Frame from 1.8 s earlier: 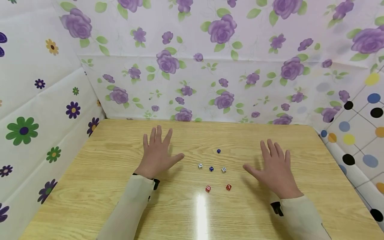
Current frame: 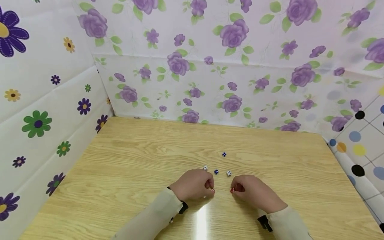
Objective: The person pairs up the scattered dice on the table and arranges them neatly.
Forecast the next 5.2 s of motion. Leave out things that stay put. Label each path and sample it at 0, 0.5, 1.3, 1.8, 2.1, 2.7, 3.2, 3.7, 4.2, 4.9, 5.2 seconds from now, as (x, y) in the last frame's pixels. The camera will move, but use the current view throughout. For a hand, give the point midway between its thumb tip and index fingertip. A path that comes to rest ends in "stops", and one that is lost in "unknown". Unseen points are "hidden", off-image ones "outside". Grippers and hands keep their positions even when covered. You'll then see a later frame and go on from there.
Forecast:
red die: (213, 191) (212, 190) (210, 192) (211, 205) (211, 213) (211, 216) stops
red die: (232, 191) (234, 190) (235, 191) (231, 205) (231, 215) (229, 219) (229, 219) (225, 219) (225, 219) (222, 219) (221, 219)
left hand: (210, 189) (209, 188) (209, 191) (208, 205) (208, 212) (208, 214) stops
right hand: (229, 190) (231, 189) (232, 191) (228, 204) (228, 212) (226, 217) (228, 217) (226, 217) (224, 216) stops

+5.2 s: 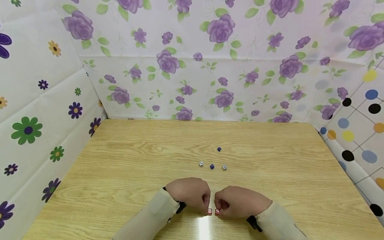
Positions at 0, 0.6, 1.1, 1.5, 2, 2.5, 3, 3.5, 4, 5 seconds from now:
left hand: (202, 209) (202, 208) (202, 209) (202, 209) (202, 188) (195, 157) (197, 162) (199, 167) (198, 167) (199, 164)
right hand: (218, 209) (215, 211) (215, 210) (216, 210) (219, 202) (230, 166) (223, 166) (222, 170) stops

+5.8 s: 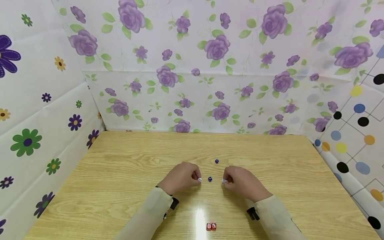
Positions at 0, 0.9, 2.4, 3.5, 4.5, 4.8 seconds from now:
white die: (200, 180) (200, 185) (203, 189) (207, 191) stops
white die: (224, 181) (222, 187) (219, 193) (217, 193) stops
left hand: (197, 180) (198, 185) (200, 189) (202, 190) stops
right hand: (221, 181) (220, 187) (217, 194) stops

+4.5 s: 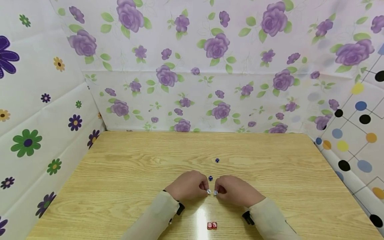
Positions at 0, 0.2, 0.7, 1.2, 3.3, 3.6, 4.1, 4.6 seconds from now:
right hand: (214, 192) (214, 192) (214, 191) (214, 191) (221, 173) (218, 160) (215, 161) (216, 164)

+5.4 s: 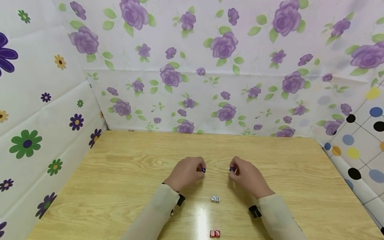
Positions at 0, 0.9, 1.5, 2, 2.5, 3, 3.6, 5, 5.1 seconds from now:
blue die: (203, 170) (202, 172) (205, 173) (204, 175) (207, 177) (211, 177) (211, 178) hidden (214, 178)
blue die: (232, 169) (231, 171) (230, 173) (230, 177) (227, 180) (223, 178) (223, 179) (219, 179) (219, 179)
left hand: (202, 171) (200, 172) (202, 175) (202, 176) (204, 177) (208, 177) (208, 176) unknown
right hand: (228, 170) (227, 172) (226, 174) (226, 178) (224, 180) (221, 178) (222, 177) (218, 178) (218, 178)

